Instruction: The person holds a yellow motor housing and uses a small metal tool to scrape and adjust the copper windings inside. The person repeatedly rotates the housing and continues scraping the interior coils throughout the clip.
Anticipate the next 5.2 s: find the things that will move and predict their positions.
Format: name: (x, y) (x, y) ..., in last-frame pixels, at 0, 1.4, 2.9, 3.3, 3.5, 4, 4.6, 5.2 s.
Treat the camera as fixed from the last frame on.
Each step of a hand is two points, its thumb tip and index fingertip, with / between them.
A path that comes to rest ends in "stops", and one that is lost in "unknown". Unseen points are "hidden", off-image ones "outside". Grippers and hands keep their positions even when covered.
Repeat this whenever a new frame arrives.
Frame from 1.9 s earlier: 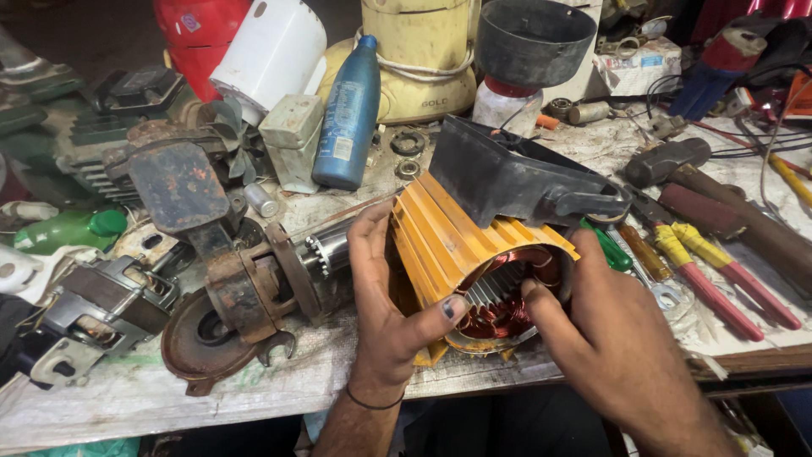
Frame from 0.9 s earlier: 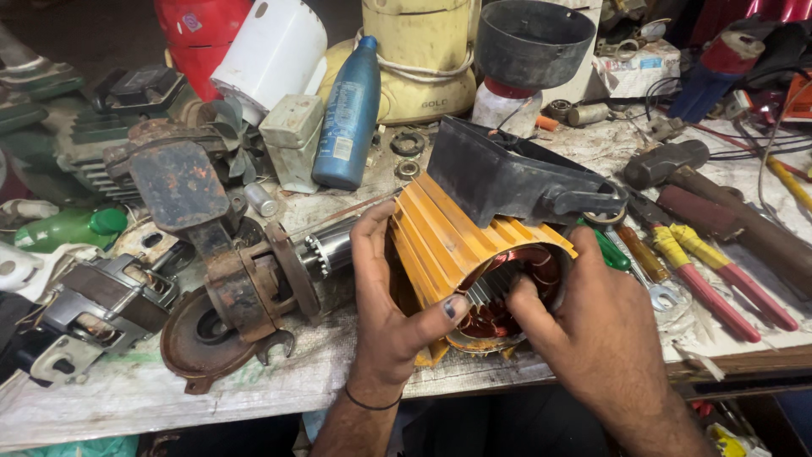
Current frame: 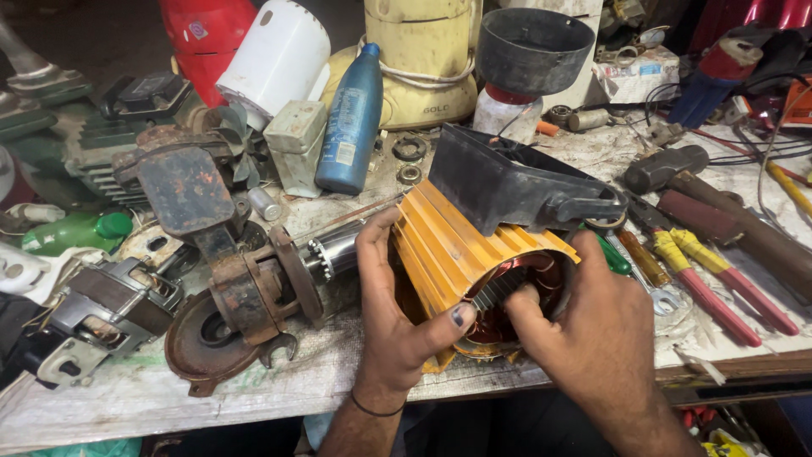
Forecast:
left hand: (467, 306)/(402, 205) (474, 317)/(402, 211) (449, 288)/(376, 202) (472, 310)/(393, 207) (478, 314)/(395, 208) (441, 287)/(374, 203) (432, 289)/(371, 203) (460, 298)/(378, 202)
right hand: (517, 283)/(558, 268) (525, 281)/(556, 269) (533, 255)/(540, 253) (520, 266)/(569, 284) (517, 271)/(572, 285) (537, 267)/(538, 247) (520, 330)/(532, 241) (518, 365)/(520, 320)

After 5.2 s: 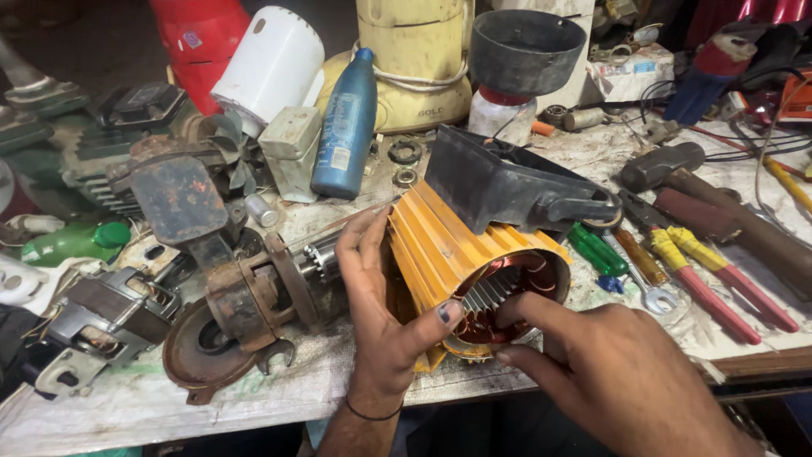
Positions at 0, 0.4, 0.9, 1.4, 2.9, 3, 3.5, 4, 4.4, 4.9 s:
yellow motor housing with black terminal box: (478, 250) (474, 248) (483, 254) (463, 245) (465, 252) (466, 250) (461, 252) (464, 253) stops
left hand: (453, 298)/(372, 205) (441, 296)/(371, 206) (448, 306)/(371, 204) (415, 286)/(357, 210) (421, 299)/(358, 215) (421, 300)/(357, 215) (420, 299)/(360, 216) (425, 300)/(363, 218) (428, 301)/(366, 217) (432, 301)/(368, 218)
right hand: (517, 364)/(518, 320) (498, 353)/(501, 323) (497, 359)/(500, 330) (481, 348)/(478, 314) (470, 364)/(462, 339) (468, 358)/(466, 337) (475, 349)/(482, 317) (479, 346)/(475, 316) (481, 341)/(481, 315) (479, 349)/(479, 322)

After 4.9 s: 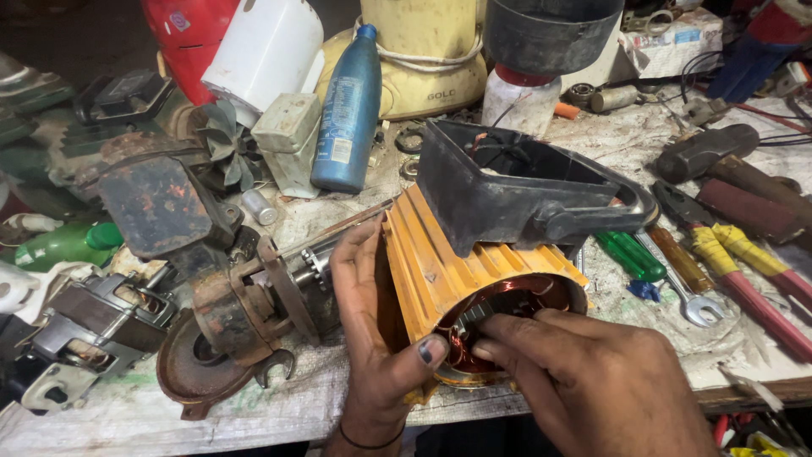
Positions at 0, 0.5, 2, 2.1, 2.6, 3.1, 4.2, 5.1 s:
left hand: (442, 322)/(372, 218) (444, 327)/(370, 216) (450, 329)/(371, 217) (450, 328)/(371, 218) (448, 329)/(372, 217) (439, 322)/(370, 218) (430, 313)/(365, 218) (431, 308)/(365, 218)
right hand: (495, 361)/(495, 332) (500, 361)/(493, 331) (487, 377)/(494, 355) (487, 375)/(496, 352) (484, 386)/(484, 349) (489, 381)/(488, 346) (494, 359)/(491, 345) (505, 355)/(505, 339)

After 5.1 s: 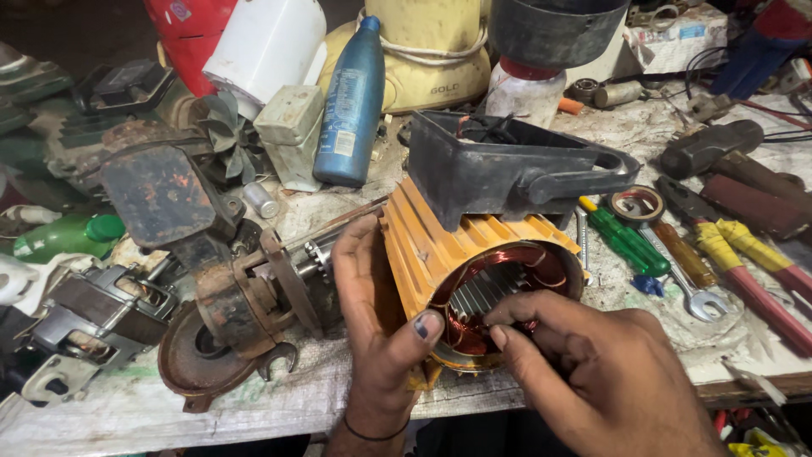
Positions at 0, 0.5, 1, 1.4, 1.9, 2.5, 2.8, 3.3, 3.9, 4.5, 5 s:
right hand: (508, 349)/(508, 333) (530, 345)/(520, 321) (498, 349)/(496, 345) (497, 344)/(495, 351) (499, 369)/(481, 332) (512, 369)/(504, 340) (510, 361)/(501, 334) (514, 355)/(512, 340) (505, 347)/(517, 327) (531, 352)/(526, 319) (514, 357)/(515, 313)

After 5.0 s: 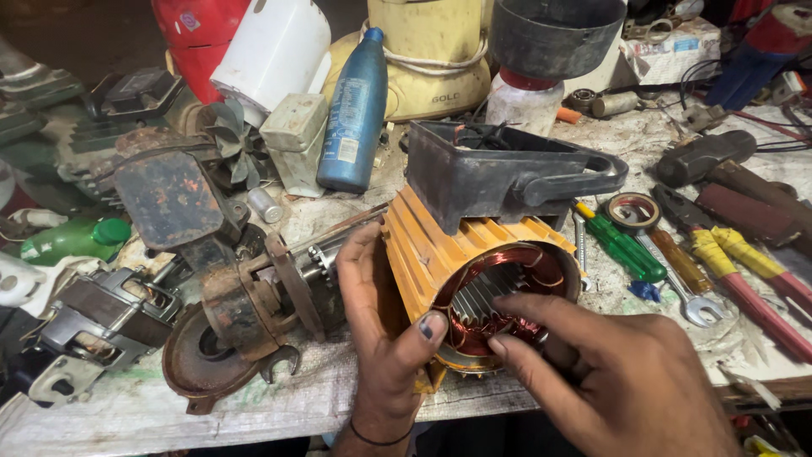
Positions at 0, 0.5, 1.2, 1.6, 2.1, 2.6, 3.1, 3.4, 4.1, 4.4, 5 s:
folded maroon sandpaper: (747, 215) (747, 215) (747, 215) (747, 215) (747, 215) (747, 215) (747, 215) (745, 210) (741, 202) (721, 195) (642, 304)
right hand: (514, 361)/(514, 317) (510, 400)/(492, 361) (495, 364)/(492, 345) (486, 357)/(487, 345) (484, 348)/(498, 355) (491, 357)/(501, 356) (580, 288)/(560, 277) (713, 205)/(725, 191) (721, 205)/(740, 192) (724, 196)/(771, 137) (672, 273)/(628, 241)

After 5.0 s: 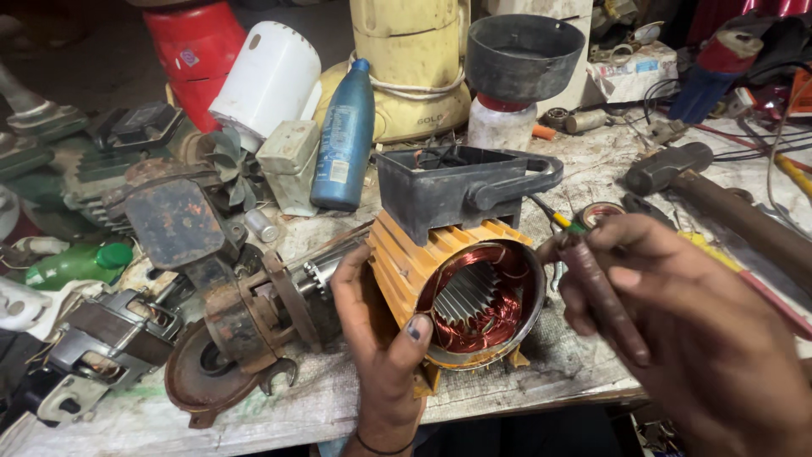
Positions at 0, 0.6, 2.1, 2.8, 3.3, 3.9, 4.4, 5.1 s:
yellow motor housing with black terminal box: (455, 251) (457, 250) (440, 262) (435, 292) stops
folded maroon sandpaper: (605, 302) (598, 276) (538, 301) (489, 325) (489, 322) (491, 323) (533, 316) (502, 337)
left hand: (420, 319)/(368, 243) (430, 322)/(369, 247) (447, 331)/(364, 258) (445, 366)/(359, 286) (450, 371)/(361, 291) (449, 368)/(362, 292) (441, 367)/(359, 290) (429, 379)/(354, 294)
right hand: (631, 274)/(594, 247) (613, 298)/(617, 241) (507, 318)/(566, 267) (472, 338)/(503, 304) (477, 329)/(498, 294) (484, 337)/(501, 298) (505, 328)/(547, 293) (478, 348)/(507, 320)

